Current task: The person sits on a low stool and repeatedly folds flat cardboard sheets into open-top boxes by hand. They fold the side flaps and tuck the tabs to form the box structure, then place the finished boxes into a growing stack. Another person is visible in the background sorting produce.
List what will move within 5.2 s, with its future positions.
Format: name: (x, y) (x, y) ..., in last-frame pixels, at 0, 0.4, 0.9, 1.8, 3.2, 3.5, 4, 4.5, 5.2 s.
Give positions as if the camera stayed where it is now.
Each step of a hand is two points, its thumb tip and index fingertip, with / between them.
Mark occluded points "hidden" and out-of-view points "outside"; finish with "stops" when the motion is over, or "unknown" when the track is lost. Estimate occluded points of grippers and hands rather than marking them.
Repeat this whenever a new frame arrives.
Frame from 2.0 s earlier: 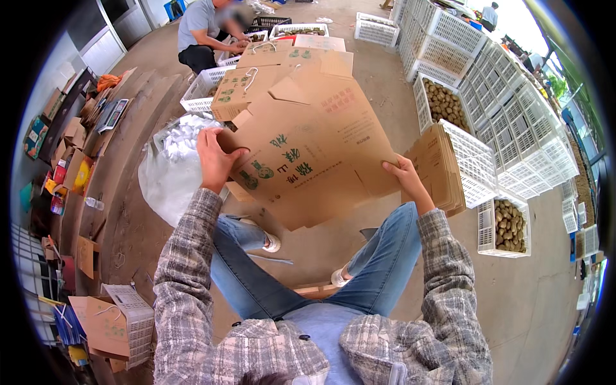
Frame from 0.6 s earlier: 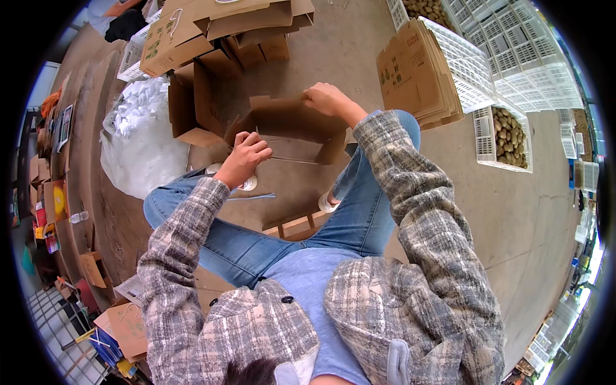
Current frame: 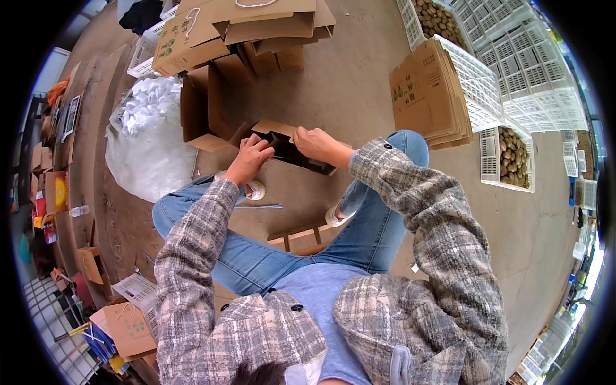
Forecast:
printed brown cardboard box: (287, 154) (300, 153) (305, 158) (315, 156) (305, 161) (304, 157) stops
left hand: (268, 157)/(271, 154) (289, 163)/(289, 161) (286, 150)/(285, 130) (280, 151)/(276, 129) (285, 161)/(260, 143) (282, 158)/(257, 139) (281, 158)/(257, 137) (281, 156)/(256, 140) (279, 159)/(255, 145)
right hand: (301, 142)/(303, 137) (303, 145)/(304, 138) (304, 157)/(300, 145) (329, 149)/(331, 147) (310, 139)/(312, 138) (312, 132)/(315, 130) (323, 162)/(335, 133) (327, 161)/(336, 136) (332, 155)/(334, 136)

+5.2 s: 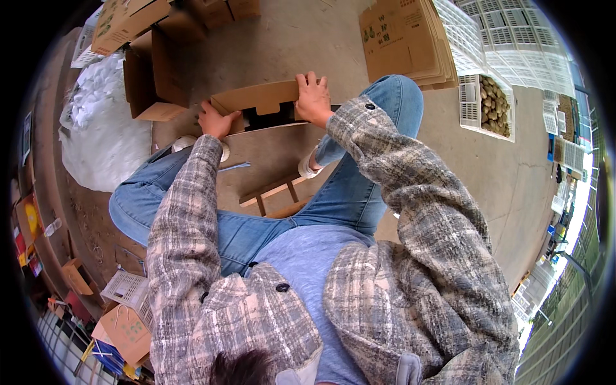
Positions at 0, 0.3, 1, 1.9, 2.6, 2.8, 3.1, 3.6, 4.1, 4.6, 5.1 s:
printed brown cardboard box: (262, 109) (264, 104) (258, 100) (269, 107) (265, 123) (267, 119) (266, 119) (266, 117) (262, 112) (252, 105) (238, 69)
left hand: (238, 112)/(209, 102) (234, 113)/(213, 104) (235, 113)/(221, 116) (244, 112)/(215, 106) (241, 124)/(211, 119) (239, 124)/(211, 119) (241, 124)/(210, 120) (237, 123)/(208, 119) (236, 119)/(209, 109) (249, 143)/(244, 87) (180, 94)/(194, 89)
right hand: (298, 100)/(299, 79) (296, 98)/(299, 74) (283, 97)/(284, 88) (286, 101)/(298, 93) (285, 114)/(302, 104) (286, 112)/(311, 102) (287, 112)/(316, 101) (289, 111)/(320, 99) (292, 103)/(318, 94) (286, 90)/(303, 84) (300, 62)/(300, 66)

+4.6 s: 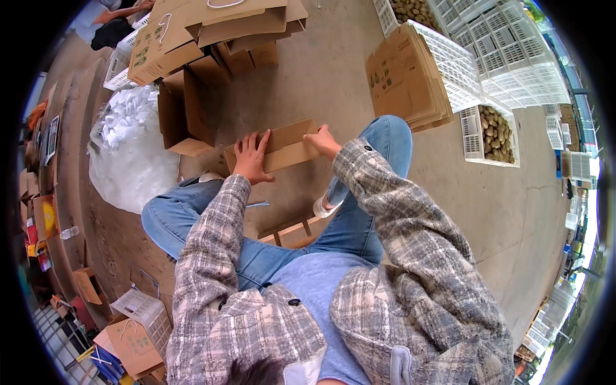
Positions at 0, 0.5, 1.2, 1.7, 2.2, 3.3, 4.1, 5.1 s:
printed brown cardboard box: (274, 147) (262, 114) (250, 84) (208, 100) stops
printed brown cardboard box: (399, 79) (399, 79) (399, 79) (399, 79) (399, 79) (401, 81) (378, 79) (273, 78)
left hand: (270, 181)/(268, 130) (213, 131)/(224, 128) (219, 126)/(215, 114) (217, 131)/(214, 122) (244, 122)/(241, 115) (242, 123)/(243, 117) (340, 105)/(337, 106) (201, 142)/(206, 135)
right hand: (304, 135)/(319, 130) (315, 110)/(316, 114) (222, 110)/(229, 107) (202, 130)/(196, 123) (418, 88)/(433, 79) (432, 84)/(435, 86) (389, 88)/(391, 91) (352, 45)/(359, 28)

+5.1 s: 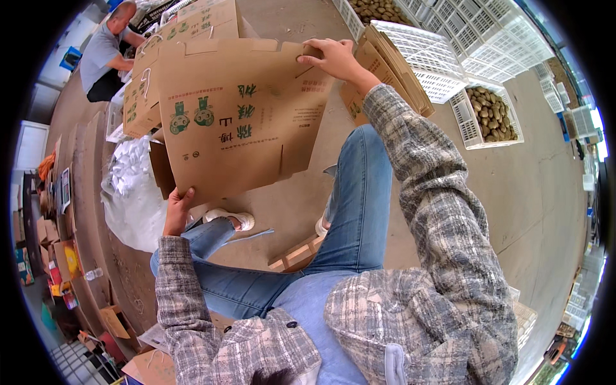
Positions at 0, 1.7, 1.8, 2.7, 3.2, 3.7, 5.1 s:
printed brown cardboard box: (243, 117) (282, 162) (281, 161) (271, 170) (276, 177) stops
left hand: (190, 189)/(195, 181) (258, 205)/(255, 178) (256, 202)/(253, 175) (230, 177)/(236, 163) (232, 180)/(241, 166) (246, 198)/(257, 183) (265, 169)/(264, 169)
right hand: (299, 67)/(304, 47) (295, 149)/(301, 135) (293, 147)/(300, 132) (285, 162)/(291, 145) (293, 145)/(284, 138) (304, 159)/(304, 161) (296, 146)/(301, 134)

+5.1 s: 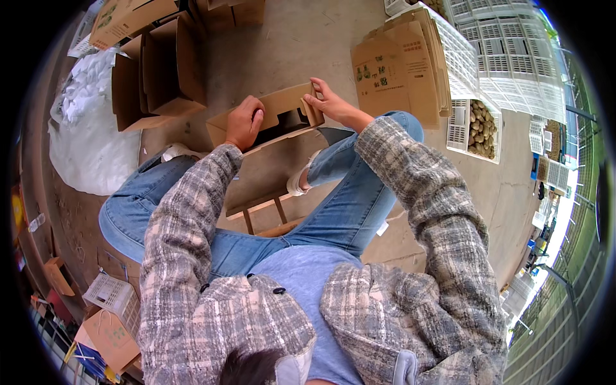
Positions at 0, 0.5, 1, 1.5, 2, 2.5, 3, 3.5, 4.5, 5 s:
printed brown cardboard box: (267, 121) (270, 130) (270, 142) (263, 130) (264, 117) (260, 106) (253, 102) (258, 118) (258, 107) (273, 97)
left hand: (261, 111)/(260, 111) (230, 111)/(219, 103) (243, 145)/(212, 128) (238, 133)/(210, 121) (231, 123)/(199, 109) (230, 117)/(199, 107) (230, 107)/(198, 112) (238, 124)/(211, 122) (236, 140)/(205, 94) (233, 100)/(219, 85)
right hand: (304, 93)/(309, 81) (291, 112)/(304, 89) (294, 124)/(297, 98) (295, 115)/(294, 92) (307, 124)/(315, 85) (288, 107)/(316, 89) (286, 97)/(306, 102) (283, 112)/(314, 102) (297, 89)/(313, 90) (353, 59)/(354, 69)

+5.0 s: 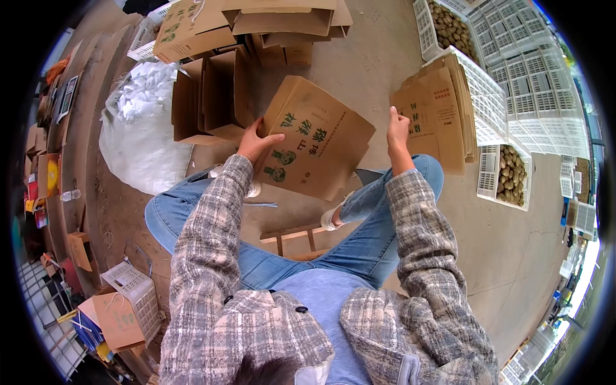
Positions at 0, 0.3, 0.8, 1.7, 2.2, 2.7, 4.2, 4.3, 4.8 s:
printed brown cardboard box: (313, 138) (307, 123) (263, 85) (266, 94) stops
printed brown cardboard box: (427, 117) (427, 117) (427, 117) (429, 116) (439, 82) (321, 120) (294, 178) (292, 181) (295, 193)
left hand: (280, 136)/(268, 121) (269, 129)/(280, 132) (249, 130)/(251, 125) (258, 131)/(259, 125) (277, 123)/(277, 111) (261, 115)/(265, 118) (256, 165)/(260, 158) (257, 171)/(262, 163) (258, 182)/(265, 174)
right hand: (385, 106)/(387, 115) (357, 134)/(358, 125) (257, 109)/(261, 103) (444, 129)/(454, 127) (486, 114)/(488, 107) (415, 92)/(424, 68) (319, 182)/(332, 173) (320, 176)/(329, 160) (330, 165)/(330, 164)

